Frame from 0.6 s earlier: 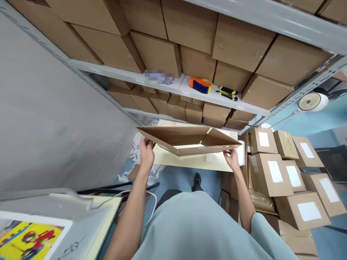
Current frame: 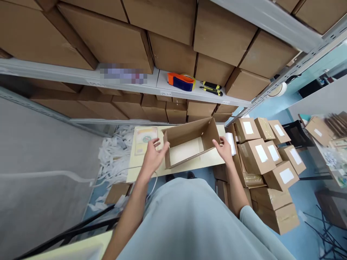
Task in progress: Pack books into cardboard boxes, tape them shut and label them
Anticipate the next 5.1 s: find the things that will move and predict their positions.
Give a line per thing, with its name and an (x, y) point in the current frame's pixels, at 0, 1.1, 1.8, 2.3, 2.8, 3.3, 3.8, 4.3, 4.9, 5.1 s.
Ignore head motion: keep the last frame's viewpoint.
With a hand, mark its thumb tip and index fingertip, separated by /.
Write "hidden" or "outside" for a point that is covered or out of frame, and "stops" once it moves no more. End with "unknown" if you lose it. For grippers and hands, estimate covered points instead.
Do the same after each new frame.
brown cardboard box: (191, 142) (184, 131) (187, 132) (186, 133) (186, 131) (187, 132) (184, 133) (181, 137) stops
orange and blue tape dispenser: (181, 82) (181, 82) (181, 82) (181, 82) (181, 82) (181, 82) (181, 82) (174, 79) (178, 90) (181, 101)
left hand: (168, 143)/(161, 140) (170, 139)/(172, 141) (179, 133)/(162, 116) (172, 132)/(171, 130) (174, 130)/(170, 128) (175, 130)/(172, 129) (169, 132)/(171, 131) (175, 87)/(178, 75) (166, 107)/(166, 102) (168, 112)/(169, 108)
right hand: (213, 140)/(216, 138) (209, 134)/(206, 132) (197, 133)/(209, 119) (203, 128)/(205, 131) (202, 125)/(205, 127) (203, 127)/(205, 129) (200, 129)/(200, 132) (174, 76)/(176, 76) (171, 92)/(173, 91) (171, 107)/(170, 102)

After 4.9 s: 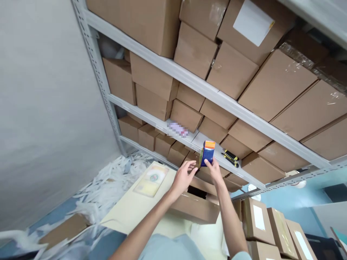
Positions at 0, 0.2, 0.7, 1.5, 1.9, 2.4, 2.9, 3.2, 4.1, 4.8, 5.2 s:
brown cardboard box: (196, 201) (196, 201) (196, 201) (196, 201) (196, 201) (196, 201) (190, 194) (190, 195) (196, 196) (190, 197) (190, 197)
orange and blue tape dispenser: (207, 153) (206, 164) (197, 178) (196, 194) (213, 199) (211, 189) (205, 192) (203, 191) (206, 193) (245, 211) (232, 214)
left hand: (195, 168)/(197, 163) (196, 174)/(198, 171) (180, 165)/(184, 159) (189, 178)/(188, 181) (174, 181)/(171, 183) (177, 181)/(175, 184) (175, 182)/(172, 183) (176, 181)/(173, 184) (182, 183)/(179, 183) (180, 185)/(179, 185) (179, 185)/(176, 184)
right hand: (204, 158)/(204, 155) (201, 172)/(201, 165) (189, 187)/(190, 178) (191, 203)/(197, 200) (209, 203)/(215, 203) (207, 191)/(212, 193) (202, 192)/(208, 193) (199, 191)/(206, 193) (203, 195)/(210, 200) (247, 215)/(253, 216) (230, 216)/(235, 217)

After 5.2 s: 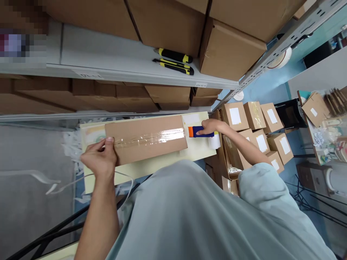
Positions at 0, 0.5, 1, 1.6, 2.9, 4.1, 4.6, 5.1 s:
brown cardboard box: (147, 139) (151, 137) (151, 137) (151, 137) (150, 138) (151, 136) (141, 133) (148, 141)
orange and blue tape dispenser: (201, 131) (192, 107) (101, 42) (104, 45) stops
left hand: (111, 140)/(109, 139) (118, 116)/(117, 108) (116, 73)/(115, 50) (79, 141)/(71, 129) (97, 144)/(107, 142) (122, 145)/(114, 137) (68, 142)/(92, 137) (83, 156)/(98, 152)
right hand: (197, 136)/(205, 132) (190, 112)/(198, 112) (112, 58)/(110, 51) (153, 99)/(156, 83) (174, 133)/(181, 123) (173, 138)/(180, 133) (174, 135)/(173, 132) unknown

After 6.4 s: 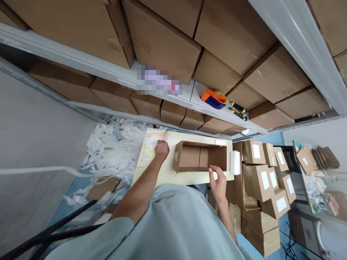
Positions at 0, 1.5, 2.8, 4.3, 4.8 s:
thin yellow book in plastic wrap: (154, 145) (201, 153) (204, 163) hidden hidden
left hand: (172, 146)/(166, 143) (203, 158)/(198, 160) (185, 169)/(180, 161) (190, 156)/(177, 147) (188, 153)/(179, 144)
right hand: (210, 169)/(208, 168) (219, 158)/(211, 153) (225, 153)/(222, 147) (213, 157)/(214, 154) (212, 154)/(213, 153)

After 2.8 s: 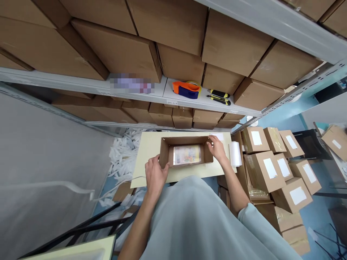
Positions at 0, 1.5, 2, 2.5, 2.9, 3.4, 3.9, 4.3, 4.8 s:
orange and blue tape dispenser: (187, 90) (187, 90) (187, 90) (187, 90) (181, 87) (182, 88) (183, 129) (185, 143) (183, 159)
left hand: (166, 162)/(160, 155) (176, 150)/(163, 143) (173, 148)/(164, 141) (171, 144)/(165, 136) (180, 97)/(178, 84) (176, 118)/(175, 110) (172, 146)/(173, 140) (164, 162)/(166, 154) (151, 163)/(161, 158)
right hand: (209, 142)/(205, 136) (201, 149)/(204, 147) (200, 146)/(202, 146) (197, 142)/(200, 142) (186, 95)/(187, 85) (187, 98)/(185, 90) (176, 144)/(175, 135) (174, 159)/(174, 152) (180, 173)/(179, 166)

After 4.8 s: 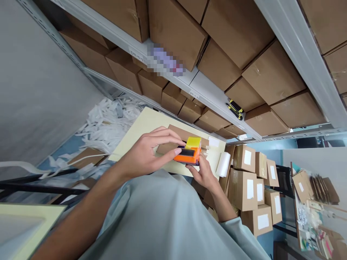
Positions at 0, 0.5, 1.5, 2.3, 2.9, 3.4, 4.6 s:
orange and blue tape dispenser: (189, 153) (189, 158) (198, 161) (197, 143) (194, 146) (193, 146) (222, 158)
left hand: (181, 148)/(186, 146) (187, 150)/(187, 149) (156, 141)/(154, 145) (152, 133)/(150, 135) (153, 136)/(151, 138) unknown
right hand: (186, 166)/(186, 159) (188, 171)/(192, 166) (194, 163)/(202, 164) (193, 142)/(200, 146) (191, 145)/(198, 149) (188, 147)/(197, 150) (226, 162)/(227, 163)

